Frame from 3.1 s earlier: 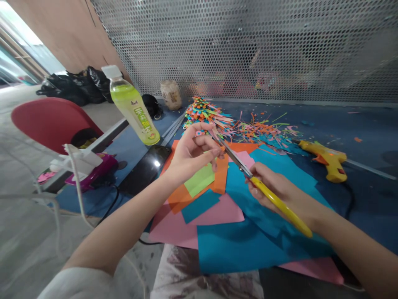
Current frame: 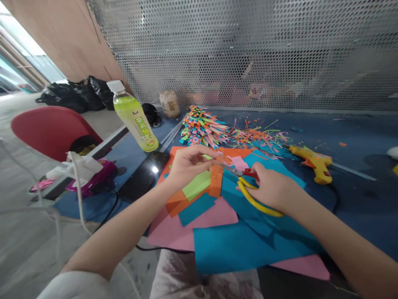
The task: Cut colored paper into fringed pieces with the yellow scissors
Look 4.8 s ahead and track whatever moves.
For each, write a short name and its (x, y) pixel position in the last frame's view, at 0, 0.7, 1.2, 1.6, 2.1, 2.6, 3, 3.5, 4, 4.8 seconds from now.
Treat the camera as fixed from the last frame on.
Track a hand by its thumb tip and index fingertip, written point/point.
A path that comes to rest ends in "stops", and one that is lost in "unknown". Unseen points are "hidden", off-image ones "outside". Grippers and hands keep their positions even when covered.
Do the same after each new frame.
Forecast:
scissors with yellow and red handles: (250, 184) (250, 193) stops
yellow hot glue gun: (315, 162) (315, 162) (315, 162) (315, 162) (315, 162) (315, 162) (302, 153) (315, 159) (318, 151) (269, 157)
small pink paper circle: (220, 158) (215, 153) (210, 148) (207, 145) (209, 150) (217, 164) (222, 183) (225, 183) (230, 203) (228, 193)
left hand: (221, 163)/(218, 158) (213, 155)/(212, 153) (209, 152)/(209, 150) (210, 151)/(208, 149) (210, 154)/(211, 151) (212, 163)/(217, 162) (220, 179)/(225, 183) (223, 182)/(228, 184) (222, 203)/(235, 208) (217, 191)/(227, 195)
right hand: (241, 185)/(253, 180) (248, 167)/(252, 174) (213, 169)/(207, 171) (247, 133)/(239, 134) (219, 153)/(218, 151) (225, 183)/(221, 186) (291, 156)/(311, 158) (295, 160)/(318, 167) (310, 152)/(323, 161) (269, 172)/(279, 158)

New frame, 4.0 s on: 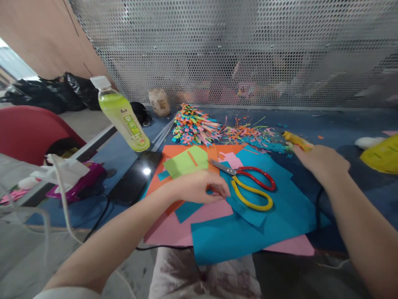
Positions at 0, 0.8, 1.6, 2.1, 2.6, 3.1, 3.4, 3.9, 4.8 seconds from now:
yellow hot glue gun: (301, 144) (259, 150) (243, 166) (244, 166) (242, 166) stops
small pink paper circle: (225, 196) (223, 186) (217, 190) stops
left hand: (218, 197)/(230, 200) (212, 185)/(222, 189) (202, 181)/(210, 185) (204, 191)/(214, 196) stops
right hand: (294, 145)/(305, 153) (259, 165)/(267, 151) (248, 173)/(251, 165) (250, 172)/(253, 163) (248, 173)/(252, 164) (250, 172)/(249, 166) (252, 171)/(248, 168) (258, 170)/(249, 169) (257, 171)/(250, 168)

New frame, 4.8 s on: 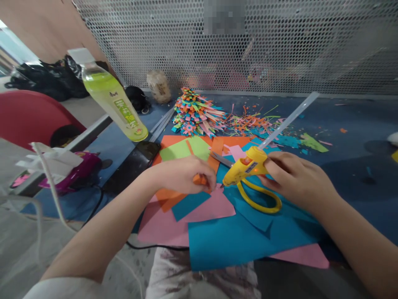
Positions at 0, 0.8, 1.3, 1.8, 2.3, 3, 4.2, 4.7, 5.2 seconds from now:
yellow hot glue gun: (249, 165) (258, 159) (269, 150) (291, 152) (309, 153) stops
left hand: (204, 187)/(213, 194) (208, 188)/(216, 191) (209, 190)/(221, 181) (216, 176)/(221, 167) (217, 172)/(221, 154) (212, 180)/(228, 158) (205, 178)/(228, 163) (196, 197)/(202, 199) (203, 208)/(210, 205)
right hand: (266, 169)/(258, 165) (264, 169)/(265, 159) (273, 164)/(279, 151) unknown

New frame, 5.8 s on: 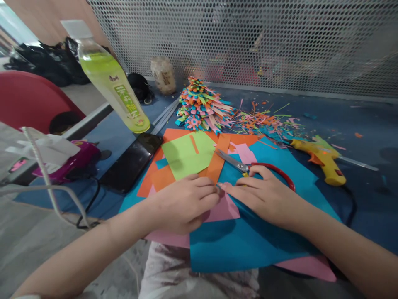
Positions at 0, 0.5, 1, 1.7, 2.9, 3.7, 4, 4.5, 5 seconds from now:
small pink paper circle: (223, 189) (223, 189) (224, 189) (224, 189) (233, 181) (241, 170) (240, 170) (241, 172) (242, 163)
left hand: (207, 210)/(218, 205) (207, 210)/(217, 205) (207, 211)/(219, 205) (207, 209)/(222, 202) (215, 183)/(221, 177) (244, 171)/(241, 155) (242, 170)/(241, 154) (247, 173)/(243, 154) (247, 162)/(239, 149)
right hand: (242, 192)/(222, 187) (243, 194)/(224, 186) (242, 194)/(223, 186) (242, 190)/(223, 183) (238, 179)/(234, 165) (246, 169)/(245, 157) (245, 171)/(244, 159) (245, 170)/(245, 159) (245, 183)/(242, 167)

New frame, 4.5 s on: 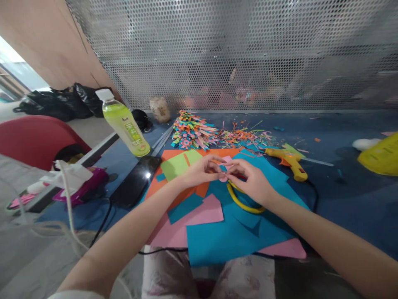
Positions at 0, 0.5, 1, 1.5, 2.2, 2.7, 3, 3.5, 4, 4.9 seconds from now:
small pink paper circle: (223, 177) (222, 170) (220, 167) (222, 183) (221, 182) (222, 175) (221, 171) (220, 193) stops
left hand: (227, 177)/(225, 164) (225, 168)/(220, 160) (222, 166)/(218, 162) (219, 180)/(223, 182) (217, 178)/(222, 180) (220, 171)/(221, 173) (219, 168)/(220, 169) (218, 174)/(224, 169) (233, 162)/(243, 155) (219, 125)/(221, 125)
right hand: (227, 176)/(226, 167) (226, 185)/(224, 173) (240, 161)/(242, 159) (236, 172)/(226, 170) (237, 172)/(228, 169) (247, 154)/(248, 149) (259, 144)/(266, 140) (243, 159)/(242, 155) (245, 161)/(242, 155) (268, 142)/(272, 138)

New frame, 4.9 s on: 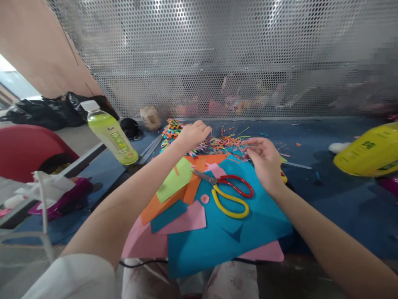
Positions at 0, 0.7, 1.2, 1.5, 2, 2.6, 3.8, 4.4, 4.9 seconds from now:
left hand: (204, 132)/(207, 132) (222, 141)/(231, 127) (201, 152)/(206, 139) (199, 188)/(212, 174) (191, 198)/(209, 181) (198, 196)/(209, 181) (198, 197)/(211, 181) (184, 163)/(187, 158) (183, 175)/(180, 163)
right hand: (246, 148)/(249, 144) (235, 164)/(228, 166) (217, 185)/(211, 185) (212, 197)/(203, 199) (212, 199)/(202, 197) (212, 199)/(201, 199) (213, 199)/(202, 200) (217, 183)/(210, 183) (235, 157)/(231, 157)

